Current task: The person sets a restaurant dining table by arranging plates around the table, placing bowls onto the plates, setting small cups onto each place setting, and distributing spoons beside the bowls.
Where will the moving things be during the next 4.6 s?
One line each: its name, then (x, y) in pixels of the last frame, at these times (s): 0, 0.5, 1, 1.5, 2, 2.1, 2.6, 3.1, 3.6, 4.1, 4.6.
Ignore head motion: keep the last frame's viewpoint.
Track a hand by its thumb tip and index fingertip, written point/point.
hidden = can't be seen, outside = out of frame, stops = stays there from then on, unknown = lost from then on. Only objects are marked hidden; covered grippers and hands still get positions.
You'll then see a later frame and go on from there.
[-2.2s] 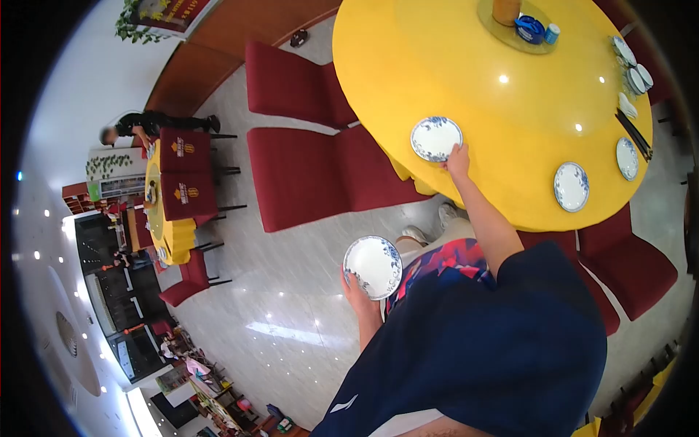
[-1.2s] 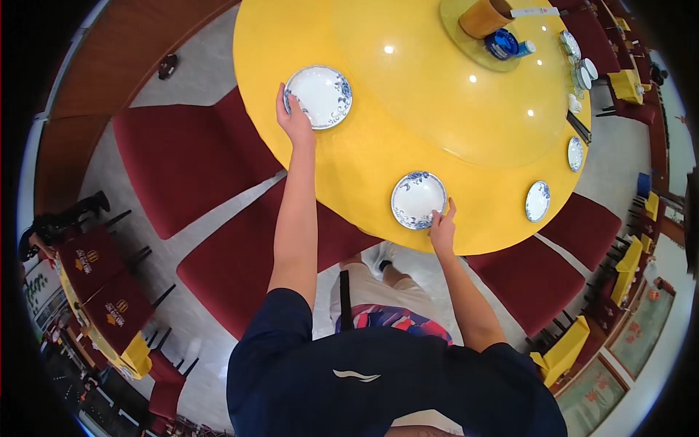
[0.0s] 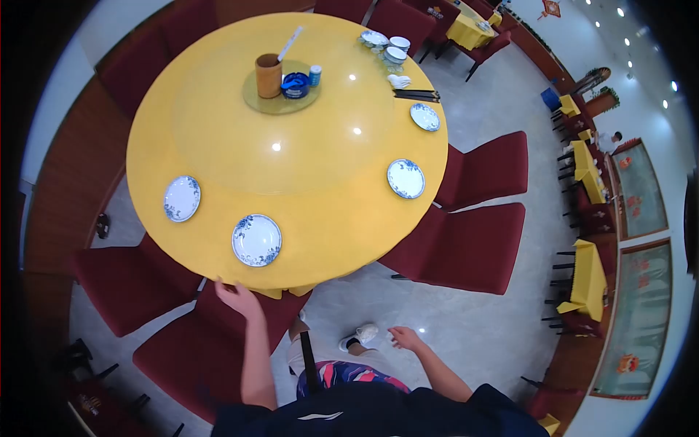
left hand: (235, 282)/(219, 277) (451, 349)/(451, 341) (514, 307)/(513, 308) (539, 263)/(536, 264) (548, 204)/(544, 199) (550, 191)/(546, 187) (536, 149)/(533, 144) (524, 113)/(514, 109) (500, 89)/(494, 90) (477, 74)/(474, 76) (442, 58)/(439, 59)
right hand: (390, 330)/(388, 330) (476, 343)/(467, 342) (522, 338)/(518, 333) (561, 293)/(558, 290) (563, 212)/(558, 207) (562, 199)/(558, 194) (551, 151)/(552, 154) (527, 105)/(520, 96) (500, 75)/(490, 71) (470, 48)/(464, 50) (431, 35)/(428, 38)

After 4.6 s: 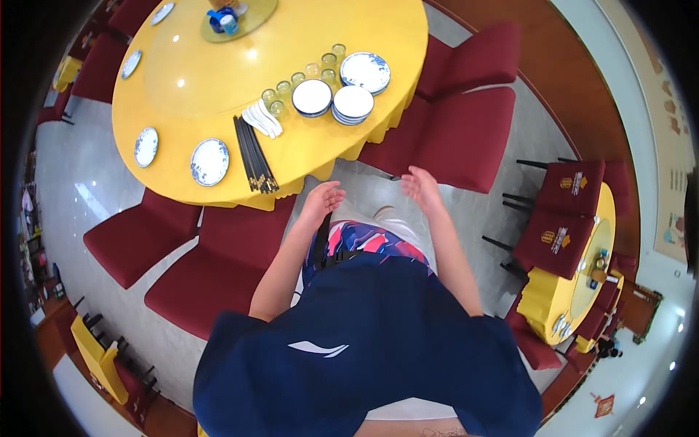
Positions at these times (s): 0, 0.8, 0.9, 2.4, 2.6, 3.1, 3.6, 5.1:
blue-and-white plate: (365, 72) (364, 71) (365, 71) (369, 73) (369, 72) (379, 67) (395, 70) (555, 223)
left hand: (330, 185)/(339, 185) (314, 204)/(317, 200) (312, 198)/(315, 195) (289, 183)/(294, 177) (293, 180)/(298, 173) (302, 172)/(305, 169) (350, 87)/(337, 83) (551, 201)/(544, 198)
right hand: (415, 168)/(409, 168) (373, 75)/(385, 70) (373, 75)/(386, 70) (381, 73)/(381, 72) (380, 70)/(380, 69) (389, 63)/(391, 57) (412, 69)/(406, 62) (566, 231)/(562, 223)

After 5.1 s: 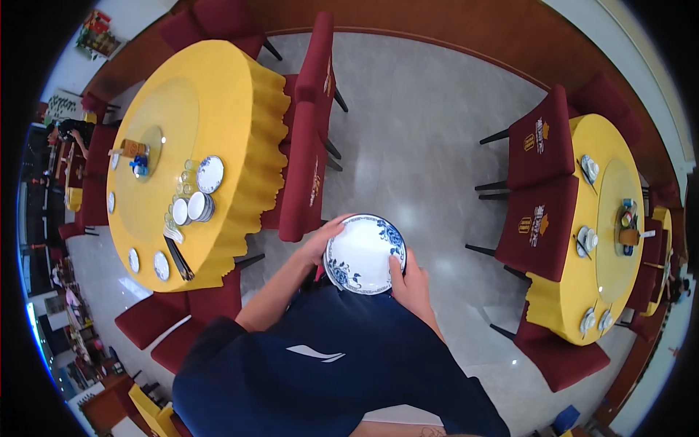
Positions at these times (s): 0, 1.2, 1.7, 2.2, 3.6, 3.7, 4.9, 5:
blue-and-white plate: (365, 253) (243, 59) (224, 97) stops
blue-and-white plate with center mark: hidden (297, 88) (318, 82) (354, 41) outside outside (167, 68) (165, 69)
blue-and-white plate: hidden hidden hidden hidden outside outside (215, 39) (210, 42)
left hand: (345, 224)/(360, 217) (280, 97)/(272, 100) (305, 84)/(302, 107) (355, 42)/(349, 62) outside outside (213, 45)/(216, 48) (207, 48)/(211, 52)
right hand: (394, 259)/(397, 245) (242, 42)/(248, 45) (224, 87)/(230, 88) (235, 74)/(235, 76) outside outside (171, 63)/(175, 62) (169, 64)/(173, 62)

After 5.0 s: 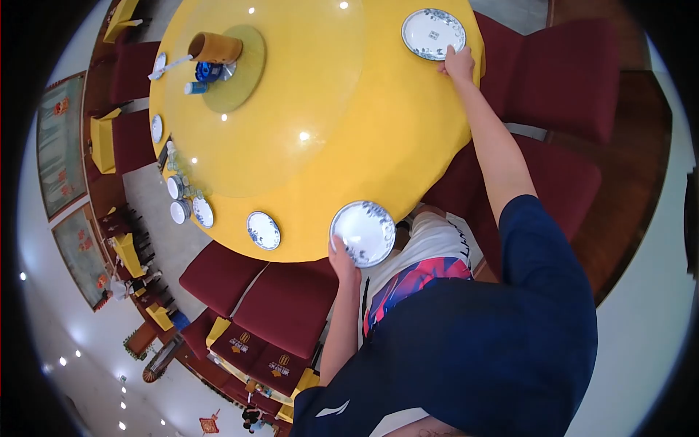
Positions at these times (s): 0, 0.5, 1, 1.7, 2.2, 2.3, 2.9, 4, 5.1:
blue-and-white plate: (363, 234) (399, 167) (407, 153) stops
left hand: (334, 237)/(339, 230) (371, 170)/(379, 168) (380, 149)/(379, 163) (359, 340)/(366, 341) (355, 379)/(359, 380) (343, 386)/(347, 387) (281, 386)/(284, 387) (206, 325)/(206, 322) (155, 256)/(158, 255)
right hand: (449, 45)/(456, 53) (485, 142)/(478, 152) (454, 194)/(454, 205) (396, 281)/(398, 284) (325, 351)/(332, 352) (307, 348)/(313, 349) (261, 345)/(265, 342) (202, 316)/(197, 313) (177, 248)/(182, 244)

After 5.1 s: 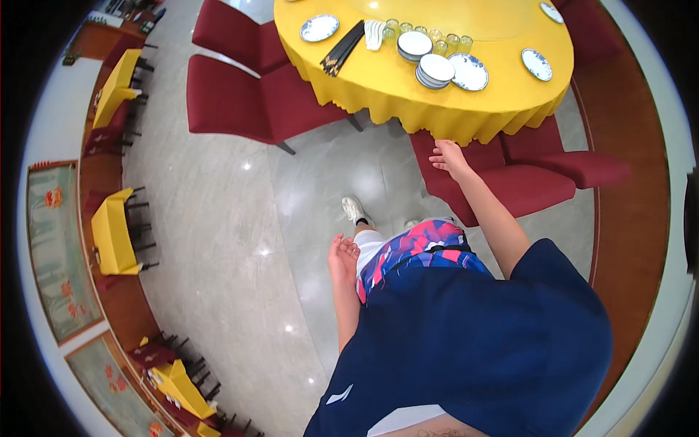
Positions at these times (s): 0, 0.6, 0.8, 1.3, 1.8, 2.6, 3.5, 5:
small white bowl: (437, 68) (437, 68) (438, 66) (458, 61) (472, 66) stops
small white bowl: hidden hidden hidden (435, 60) (438, 63) (324, 17) stops
small white bowl: hidden hidden hidden hidden hidden (436, 77) (502, 55) (541, 61)
small white bowl: hidden hidden hidden hidden hidden (432, 98) (432, 98) outside
left hand: (337, 239)/(341, 235) (258, 174)/(264, 171) (272, 151)/(278, 150) (391, 71)/(389, 83) (427, 69)/(417, 79) (317, 25)/(316, 30) (312, 22)/(314, 34) outside/(321, 5)
right hand: (438, 142)/(436, 143) (437, 87)/(434, 98) (442, 78)/(440, 90) (463, 71)/(457, 82) (476, 74)/(468, 85) (438, 79)/(442, 96) (505, 64)/(497, 70) (494, 76)/(485, 80)

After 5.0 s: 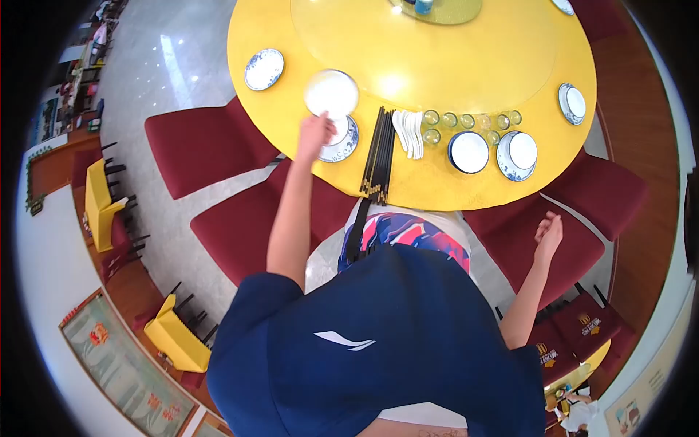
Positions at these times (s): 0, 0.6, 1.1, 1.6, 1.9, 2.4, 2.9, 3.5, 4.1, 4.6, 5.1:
small white bowl: (331, 95) (263, 67) (260, 66) stops
stack of blue-rimmed bowls: (469, 152) (469, 152) (469, 152) (465, 151) (472, 165) (455, 260) (357, 354) (293, 374) (219, 353) (168, 316) (143, 264)
left hand: (326, 112)/(332, 127) (267, 77)/(270, 80) (260, 84)/(270, 87) (385, 214)/(390, 215) (438, 178)/(438, 176) (444, 256)/(448, 226) (335, 357)/(347, 336) (281, 379)/(283, 363) (212, 347)/(214, 339) (162, 306)/(167, 301) (139, 250)/(147, 251)
right hand: (559, 215)/(549, 213) (477, 274)/(472, 272) (475, 196)/(477, 197) (473, 151)/(478, 146) (483, 162)/(485, 153) (464, 251)/(461, 232) (362, 352)/(354, 331) (289, 371)/(281, 363) (210, 351)/(206, 340) (161, 314)/(162, 303) (140, 265)/(142, 252)

